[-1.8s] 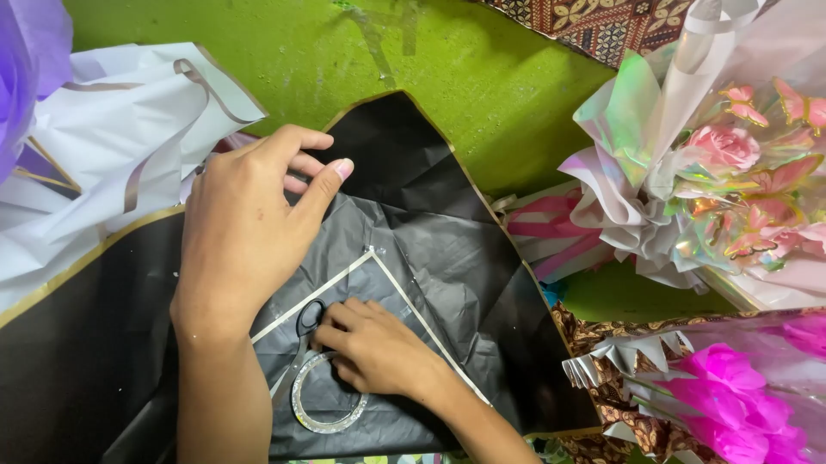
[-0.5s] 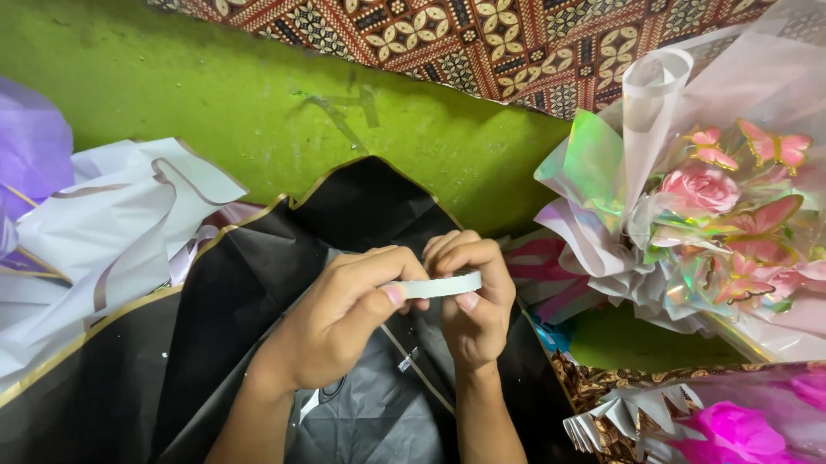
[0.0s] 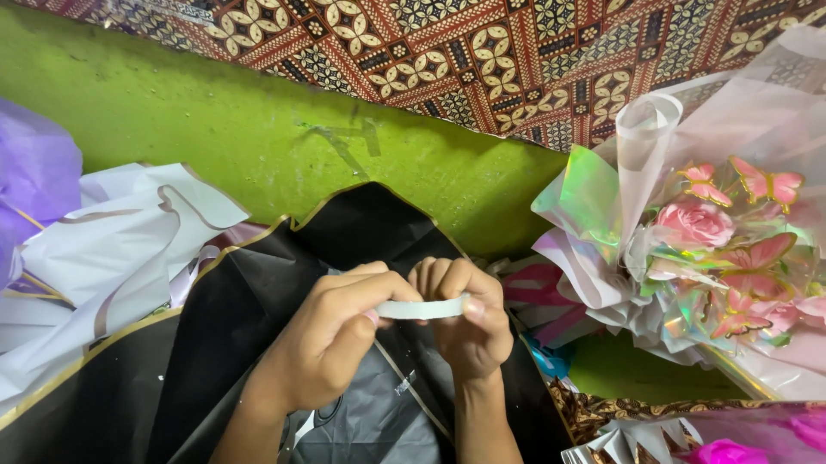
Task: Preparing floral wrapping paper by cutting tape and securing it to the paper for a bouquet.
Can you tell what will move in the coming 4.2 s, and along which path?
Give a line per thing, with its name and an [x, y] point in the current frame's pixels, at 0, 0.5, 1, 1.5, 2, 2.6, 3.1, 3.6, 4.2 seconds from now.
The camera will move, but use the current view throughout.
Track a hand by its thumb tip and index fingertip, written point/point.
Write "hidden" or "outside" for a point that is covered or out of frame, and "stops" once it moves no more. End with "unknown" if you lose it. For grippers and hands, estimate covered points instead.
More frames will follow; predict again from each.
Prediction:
roll of clear tape: [421, 309] [376, 306] [367, 306] [360, 304] [354, 309] [352, 303] [360, 296] [417, 236] [413, 249]
left hand: [383, 312]/[415, 324] [344, 284]/[359, 315] [335, 283]/[354, 311] [324, 285]/[347, 310] [321, 280]/[344, 309] [320, 278]/[344, 304] [328, 272]/[350, 297] [410, 270]/[409, 255] [401, 269]/[395, 266]
right hand: [466, 299]/[450, 317] [407, 322]/[390, 345] [402, 328]/[387, 347] [394, 319]/[387, 346] [388, 336]/[373, 356] [388, 321]/[377, 349] [396, 313]/[385, 340] [406, 285]/[389, 255] [402, 296]/[385, 275]

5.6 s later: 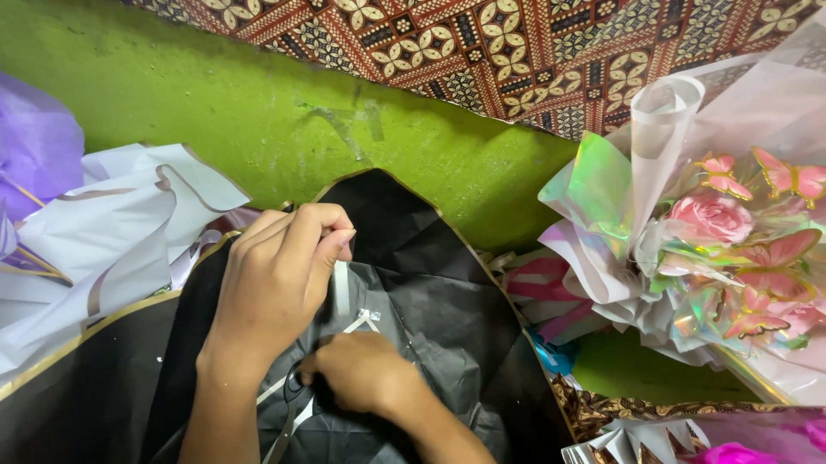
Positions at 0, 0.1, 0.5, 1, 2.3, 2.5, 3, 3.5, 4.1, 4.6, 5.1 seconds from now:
roll of clear tape: [341, 286] [346, 294] [345, 278] [337, 276] [338, 274] [344, 271] [337, 270] [334, 255] [334, 314] stops
black-handled scissors: [290, 425] [291, 424] [299, 415] [322, 377] [370, 281] [371, 276] [363, 279] [368, 273] [380, 263] [386, 277] [406, 281]
left hand: [341, 231]/[339, 238] [337, 228]/[338, 237] [334, 226]/[335, 235] [322, 223]/[326, 234] [333, 225]/[337, 236] [346, 229]/[345, 239] [337, 225]/[336, 233] [326, 216]/[327, 224] [305, 205]/[307, 207] [270, 182]/[276, 194] [326, 216]/[327, 220]
right hand: [346, 388]/[308, 382] [316, 386]/[299, 392] [303, 369]/[304, 381] [378, 355]/[355, 351] [415, 325]/[438, 292] [408, 324]/[435, 293] [402, 330]/[435, 321] [401, 316]/[432, 322] [382, 318]/[433, 306] [397, 346]/[437, 279] [445, 329]/[459, 279]

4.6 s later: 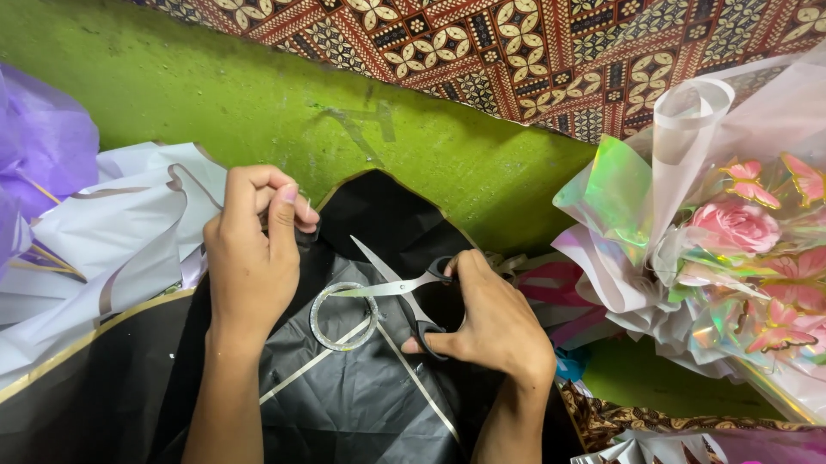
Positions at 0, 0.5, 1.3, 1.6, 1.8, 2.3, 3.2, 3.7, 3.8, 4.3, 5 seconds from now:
black-handled scissors: [400, 287] [422, 291] [415, 289] [415, 291] [418, 289] [424, 290] [447, 258] [447, 253] [447, 251] [449, 247] [447, 260]
left hand: [283, 183]/[288, 195] [337, 217]/[339, 221] [360, 239]/[356, 240] [362, 241]/[360, 247] [361, 243]/[362, 250] [356, 236]/[354, 243] [386, 274]/[391, 263] [385, 270]/[377, 220] [389, 273]/[384, 237] [387, 269]/[387, 245] [382, 269]/[377, 245]
right hand: [406, 349]/[447, 281] [455, 333]/[470, 283] [431, 337]/[469, 298] [431, 338]/[474, 306] [436, 330]/[473, 305] [451, 316]/[474, 304] [459, 291]/[493, 288] [478, 287]/[495, 280] [477, 285]/[493, 279] [479, 281]/[495, 277] [474, 290]/[486, 281]

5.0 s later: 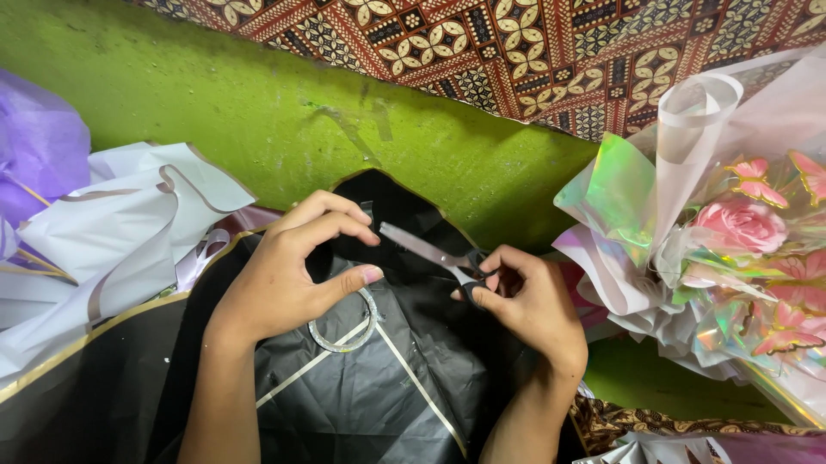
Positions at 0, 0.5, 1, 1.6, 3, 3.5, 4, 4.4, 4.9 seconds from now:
black-handled scissors: [445, 260] [437, 277] [427, 287] [426, 295] [419, 292] [433, 258] [452, 237] [448, 233] [444, 229]
small piece of clear tape: hidden hidden hidden hidden hidden hidden [417, 207] [409, 205] [400, 203]
small piece of clear tape: hidden hidden hidden hidden hidden [385, 232] [410, 269] [408, 263] [406, 257]
small piece of clear tape: [366, 209] [367, 222] [374, 231] [384, 249] [377, 223] [366, 186] hidden hidden hidden
left hand: [379, 271]/[374, 247] [374, 286]/[359, 280] [377, 292]/[362, 284] [383, 302]/[368, 303] [374, 288]/[363, 293] [376, 254]/[384, 209] [405, 257]/[407, 199] [401, 249]/[402, 212] [399, 244]/[395, 207]
right hand: [473, 291]/[485, 282] [455, 326]/[486, 309] [453, 339]/[489, 316] [451, 345]/[475, 327] [442, 313]/[466, 312] [450, 282]/[486, 288] [454, 275]/[485, 279] [469, 258]/[485, 253] [467, 258]/[479, 250]

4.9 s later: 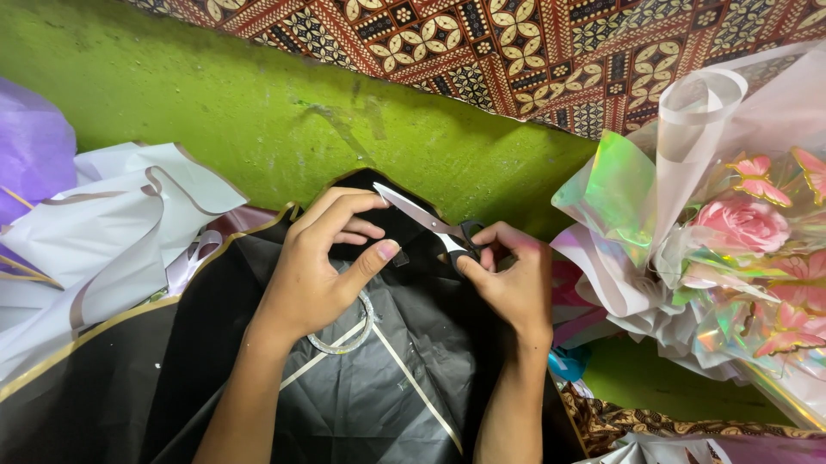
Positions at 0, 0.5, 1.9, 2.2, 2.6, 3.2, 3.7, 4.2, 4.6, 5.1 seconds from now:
black-handled scissors: [440, 228] [423, 235] [431, 246] [423, 250] [423, 251] [426, 250] [428, 245] [414, 282] [409, 290] [409, 290]
small piece of clear tape: [394, 203] [385, 201] hidden hidden hidden [381, 194] [392, 208] [405, 225] [417, 241] [423, 249]
small piece of clear tape: [400, 258] [401, 260] [372, 227] [381, 232] hidden hidden hidden hidden hidden hidden
left hand: [393, 245]/[389, 207] [396, 246]/[392, 204] [356, 215]/[388, 198] [368, 217]/[378, 212] [344, 199]/[372, 208] [341, 201]/[391, 211] [312, 188]/[369, 207] [319, 207]/[377, 215] [375, 253]/[419, 231] [379, 263]/[425, 246]
right hand: [463, 257]/[476, 249] [425, 282]/[462, 257] [428, 300]/[462, 227] [431, 300]/[458, 220] [436, 302]/[459, 220] [433, 298]/[463, 209] [433, 297]/[465, 211] [449, 293]/[446, 262] [448, 239]/[419, 263] [419, 257]/[420, 265]

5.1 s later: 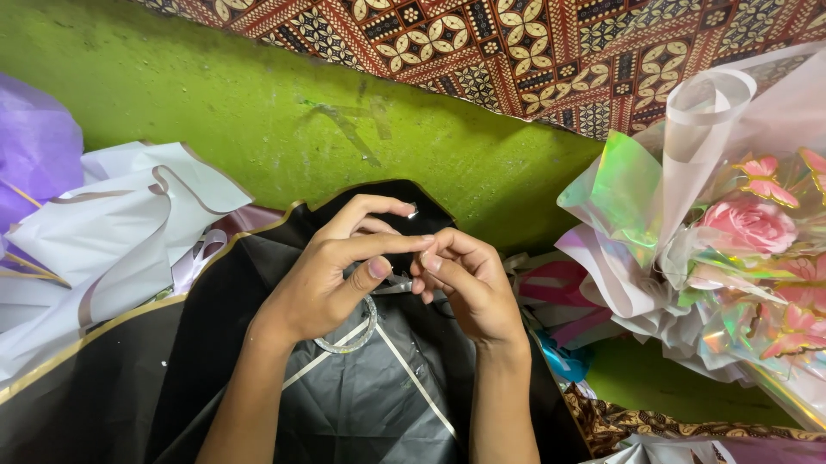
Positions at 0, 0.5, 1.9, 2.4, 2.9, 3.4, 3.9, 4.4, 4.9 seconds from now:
small piece of clear tape: [427, 249] [422, 248] [437, 412] [439, 414] [446, 411] hidden hidden hidden hidden
small piece of clear tape: hidden hidden [403, 295] [403, 293] [423, 309] [447, 328] [474, 368] outside outside
small piece of clear tape: [412, 211] [403, 208] [400, 231] [396, 232] [412, 244] hidden hidden hidden hidden
left hand: [385, 263]/[430, 246] [385, 263]/[424, 242] [393, 284]/[419, 248] [397, 283]/[416, 260] [409, 291]/[430, 267] [411, 321]/[446, 259] [466, 367]/[496, 322] [474, 366]/[481, 328] [468, 358]/[474, 323]
right hand: [423, 257]/[424, 265] [422, 251]/[422, 259] [436, 410]/[452, 423] [434, 410]/[472, 416] [444, 408]/[473, 420] [456, 385]/[469, 357] [482, 358]/[481, 363] [456, 459]/[449, 453] outside

